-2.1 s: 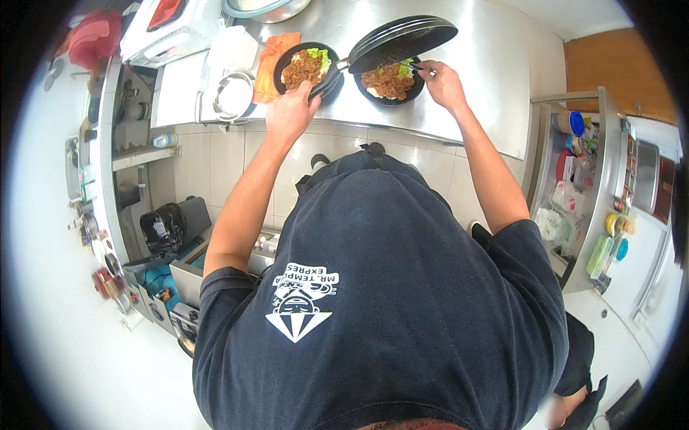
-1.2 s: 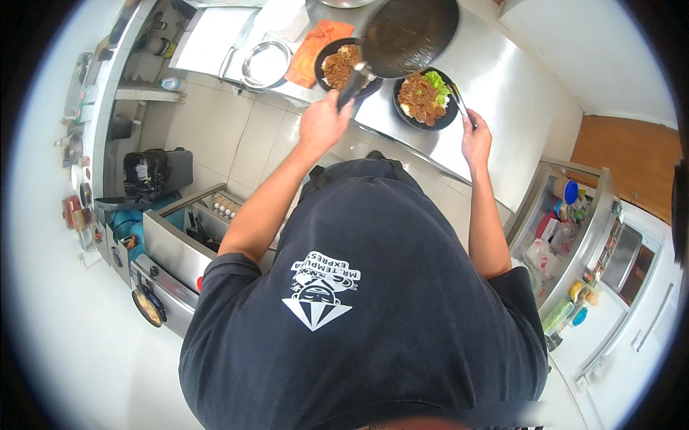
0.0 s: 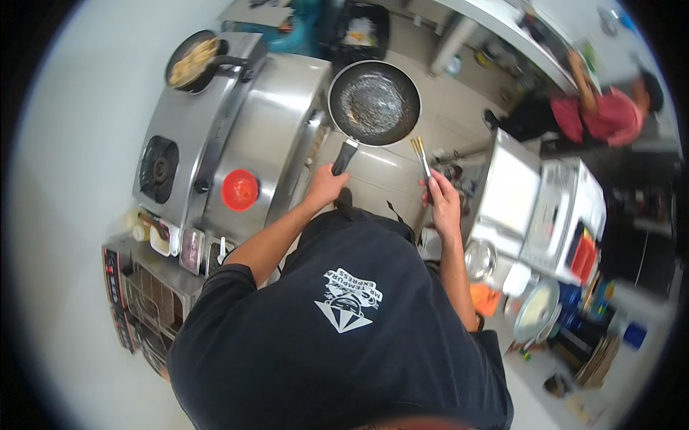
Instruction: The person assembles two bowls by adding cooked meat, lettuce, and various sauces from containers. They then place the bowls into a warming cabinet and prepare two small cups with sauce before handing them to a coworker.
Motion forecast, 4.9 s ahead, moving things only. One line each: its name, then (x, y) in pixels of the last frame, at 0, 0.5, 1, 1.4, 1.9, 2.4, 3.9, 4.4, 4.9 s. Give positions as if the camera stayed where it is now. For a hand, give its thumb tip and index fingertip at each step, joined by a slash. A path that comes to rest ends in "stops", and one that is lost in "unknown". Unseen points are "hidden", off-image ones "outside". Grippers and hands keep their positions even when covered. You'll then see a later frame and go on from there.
black frying pan: (375, 103) (211, 65) (145, 152) (146, 158) (146, 158) (146, 158) hidden hidden hidden
metal cooking tongs: (423, 163) (411, 90) (381, 63) (246, 107) hidden hidden hidden hidden hidden
black bowl of meat, rice and lettuce: (464, 327) (464, 327) (464, 327) (464, 327) (464, 327) (464, 327) (477, 304) (427, 402) outside
black bowl of meat, rice and lettuce: (440, 367) (440, 367) (440, 367) (440, 367) (440, 367) (440, 367) (444, 357) (366, 422) outside
left hand: (349, 174)/(340, 179) (261, 133)/(261, 146) (183, 164)/(190, 172) (193, 163)/(201, 169) (286, 270)/(293, 269) (428, 265)/(435, 268) (491, 278)/(489, 272) (441, 385)/(440, 380) outside
right hand: (434, 180)/(428, 171) (423, 94)/(414, 92) (392, 66)/(383, 67) (259, 104)/(253, 107) (165, 230)/(165, 226) (164, 247)/(163, 238) (422, 360)/(417, 356) (350, 414)/(350, 409) (312, 429)/(313, 424)

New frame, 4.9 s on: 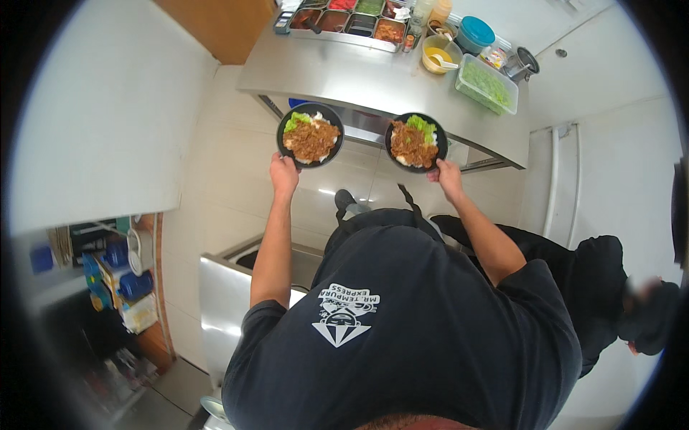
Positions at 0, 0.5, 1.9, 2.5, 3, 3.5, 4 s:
black bowl of meat, rice and lettuce: (310, 135) (317, 98) (321, 107) stops
black bowl of meat, rice and lettuce: (416, 142) (392, 100) (379, 107) stops
clear sesame seed shaker: hidden hidden hidden (438, 69) (467, 65) (408, 130) (402, 125)
left hand: (286, 154)/(284, 152) (291, 111)/(288, 109) (278, 111)/(283, 116) (238, 164)/(239, 168) (243, 158)/(244, 162) (243, 148)/(244, 151) (237, 167)/(240, 170)
right hand: (437, 157)/(431, 163) (415, 114)/(412, 124) (434, 74)/(449, 78) (431, 54)/(448, 63) (472, 58)/(488, 65) (401, 129)/(416, 125) (400, 126)/(415, 119)

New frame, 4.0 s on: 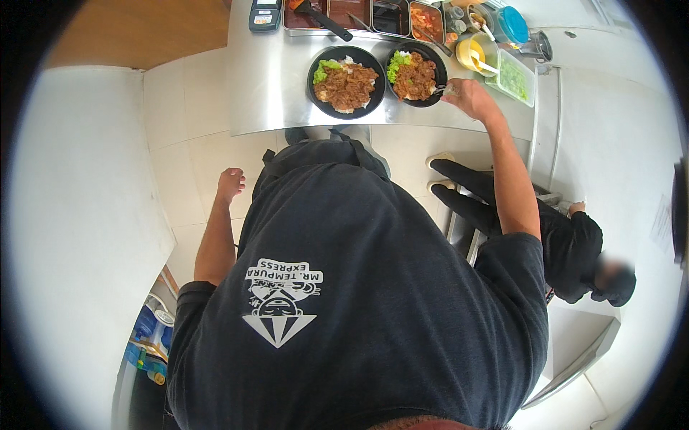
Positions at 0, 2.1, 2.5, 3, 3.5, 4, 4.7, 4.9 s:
clear sesame seed shaker: (445, 90) (368, 92) (371, 94) (478, 64) (485, 7) (456, 10) (457, 19) (457, 19)
left hand: (240, 171)/(241, 171) (304, 92)/(308, 96) (302, 90)/(308, 95) (300, 92)/(304, 99) (289, 100)/(298, 107) (270, 123)/(278, 128) (358, 85)/(353, 76) (394, 72)/(391, 61)
right hand: (446, 94)/(454, 82) (361, 98)/(369, 83) (368, 105)/(368, 83) (487, 58)/(485, 43) outside/(491, 5) outside (432, 46)/(433, 47) (443, 47)/(444, 49)

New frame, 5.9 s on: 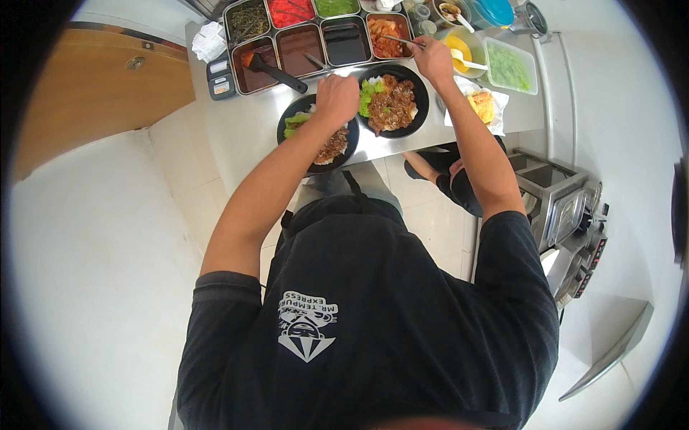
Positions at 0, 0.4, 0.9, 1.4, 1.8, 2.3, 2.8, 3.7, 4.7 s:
metal serving tongs: (404, 41) (418, 39) (436, 75) (419, 79) (419, 75) (431, 73) (390, 36) (384, 33) (409, 39)
left hand: (353, 91)/(348, 93) (362, 88)/(361, 80) (374, 143)/(372, 132) (387, 145)/(388, 140) (386, 147)/(385, 142) (388, 150)/(385, 143) (363, 160)/(362, 149) (320, 174)/(317, 163) (294, 155)/(280, 140)
right hand: (408, 43)/(416, 41) (426, 43)/(434, 41) (441, 75)/(448, 70) (431, 81)/(436, 76) (431, 76)/(436, 70) (435, 74)/(444, 70) (399, 37)/(408, 36) (387, 13)/(394, 10) (420, 40)/(426, 36)

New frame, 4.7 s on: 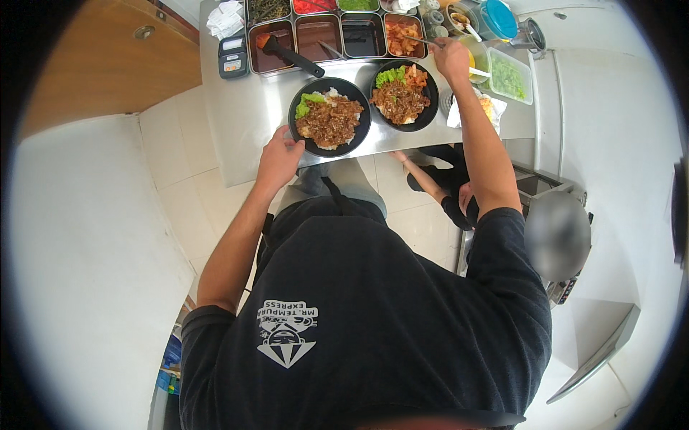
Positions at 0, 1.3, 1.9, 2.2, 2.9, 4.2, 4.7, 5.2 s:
black bowl of meat, rice and lettuce: (329, 117) (329, 113) (332, 111) (332, 112) (324, 114) (309, 117) stops
black bowl of meat, rice and lettuce: (404, 96) (404, 96) (404, 96) (404, 96) (404, 96) (390, 112) stops
metal serving tongs: (424, 41) (357, 87) (369, 89) (365, 89) (459, 29) (409, 38) stops
left hand: (300, 142)/(285, 126) (293, 130)/(287, 116) (290, 113)/(289, 101) (290, 115)/(290, 105) (284, 133)/(279, 126) (270, 122)/(269, 112) (246, 138)/(245, 139) (238, 169)/(238, 173)
right hand: (431, 44)/(436, 41) (372, 93)/(376, 84) (379, 91)/(382, 84) (376, 90)/(380, 84) (471, 39)/(478, 37) (401, 141)/(399, 146) (454, 46)/(454, 42) (406, 19)/(411, 23)

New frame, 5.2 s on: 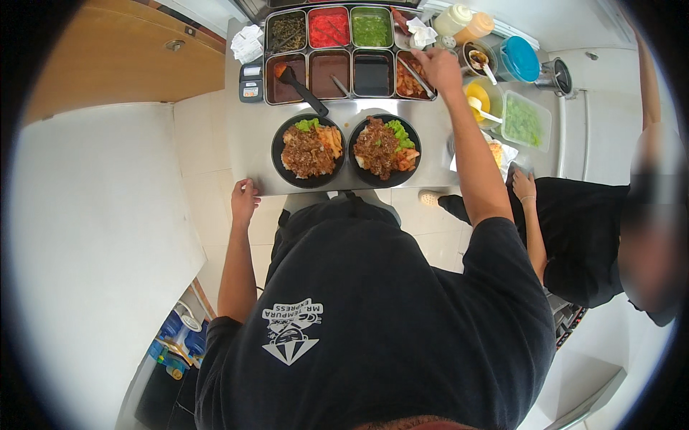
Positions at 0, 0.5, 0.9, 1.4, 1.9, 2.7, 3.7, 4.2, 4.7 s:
small dark garnish tongs: (333, 30) (339, 36) (356, 52) (375, 28) (396, 22) (394, 166) (381, 38) (380, 37) (379, 31)
left hand: (250, 180)/(251, 182) (253, 170)/(254, 176) stops
right hand: (418, 55)/(425, 59) (340, 36)/(353, 36) (352, 54)/(371, 50) (380, 31)/(396, 24) (393, 27)/(403, 26) (403, 174)/(411, 167) (385, 37)/(400, 41) (389, 41)/(403, 43) (390, 34)/(400, 38)

